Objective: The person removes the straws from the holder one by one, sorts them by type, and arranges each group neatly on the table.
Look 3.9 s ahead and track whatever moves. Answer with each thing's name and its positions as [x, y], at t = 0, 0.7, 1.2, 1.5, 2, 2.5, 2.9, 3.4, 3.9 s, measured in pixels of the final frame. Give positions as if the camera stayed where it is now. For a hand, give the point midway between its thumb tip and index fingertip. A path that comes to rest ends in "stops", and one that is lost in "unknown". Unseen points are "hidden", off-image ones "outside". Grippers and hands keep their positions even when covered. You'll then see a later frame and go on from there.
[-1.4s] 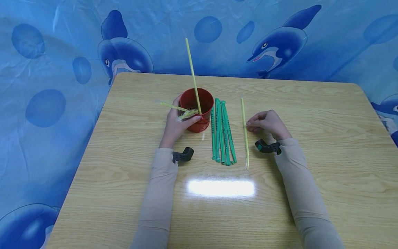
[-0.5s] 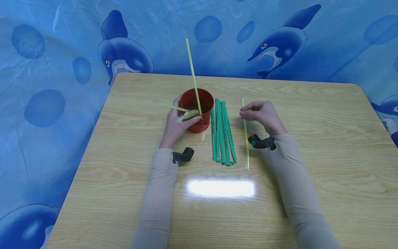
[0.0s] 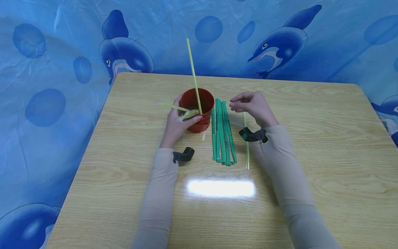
yellow wrapped straw: [195, 78] [195, 78] [195, 78] [195, 78] [195, 78] [196, 77] [202, 73] [209, 67] [217, 58]
right hand: [234, 102] [215, 86] [205, 77] [200, 77] [197, 80] [199, 79] [204, 74] [210, 68] [218, 61]

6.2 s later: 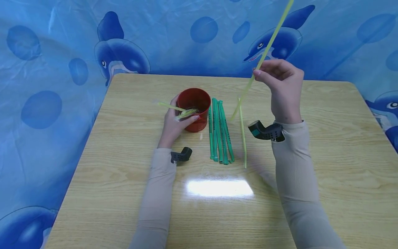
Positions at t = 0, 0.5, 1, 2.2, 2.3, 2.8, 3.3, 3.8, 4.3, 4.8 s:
yellow wrapped straw: [261, 62] [259, 86] [259, 105] [250, 132] stops
right hand: [260, 67] [261, 86] [261, 98] [252, 122] [252, 122] [252, 122] [252, 123] [248, 114] [234, 113] [214, 111]

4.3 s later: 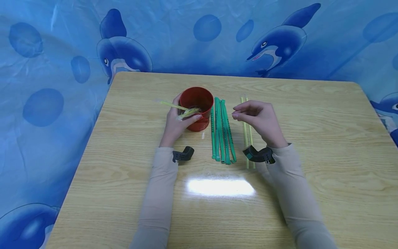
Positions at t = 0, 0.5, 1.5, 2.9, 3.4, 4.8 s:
yellow wrapped straw: [190, 112] [190, 112] [187, 112] [212, 86] [237, 77] [291, 80]
right hand: [237, 112] [217, 110] [192, 109] [220, 81] [245, 77] [300, 75]

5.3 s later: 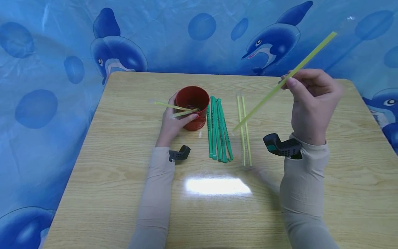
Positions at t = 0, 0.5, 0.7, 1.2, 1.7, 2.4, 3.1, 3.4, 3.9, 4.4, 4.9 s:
yellow wrapped straw: [283, 83] [278, 91] [278, 95] [271, 106] [264, 113] [260, 117] [256, 120] [254, 123] [252, 125] stops
right hand: [293, 77] [289, 81] [287, 83] [279, 89] [270, 96] [264, 100] [261, 102] [257, 104] [255, 108] stops

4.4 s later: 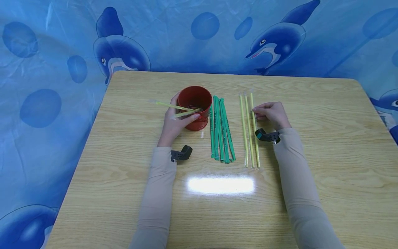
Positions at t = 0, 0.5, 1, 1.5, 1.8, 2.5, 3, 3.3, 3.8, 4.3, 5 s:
yellow wrapped straw: [187, 113] [187, 113] [187, 113] [187, 113] [187, 113] [187, 113] [187, 113] [187, 113] [187, 113] [187, 114] [207, 96]
right hand: [257, 109] [257, 110] [257, 110] [258, 110] [258, 109] [243, 108] [226, 109] [214, 111] [197, 112] [191, 114] [210, 97]

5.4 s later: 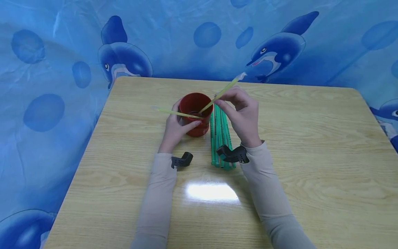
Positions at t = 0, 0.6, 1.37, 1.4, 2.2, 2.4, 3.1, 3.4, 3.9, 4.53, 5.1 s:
yellow wrapped straw: [219, 95] [240, 90] [253, 88] [253, 88] [275, 87] [277, 87] [286, 95] [287, 101] [285, 110] [277, 125] [271, 129]
right hand: [220, 99] [240, 92] [254, 89] [255, 89] [277, 87] [277, 87] [289, 98] [291, 104] [289, 111] [282, 116] [276, 117]

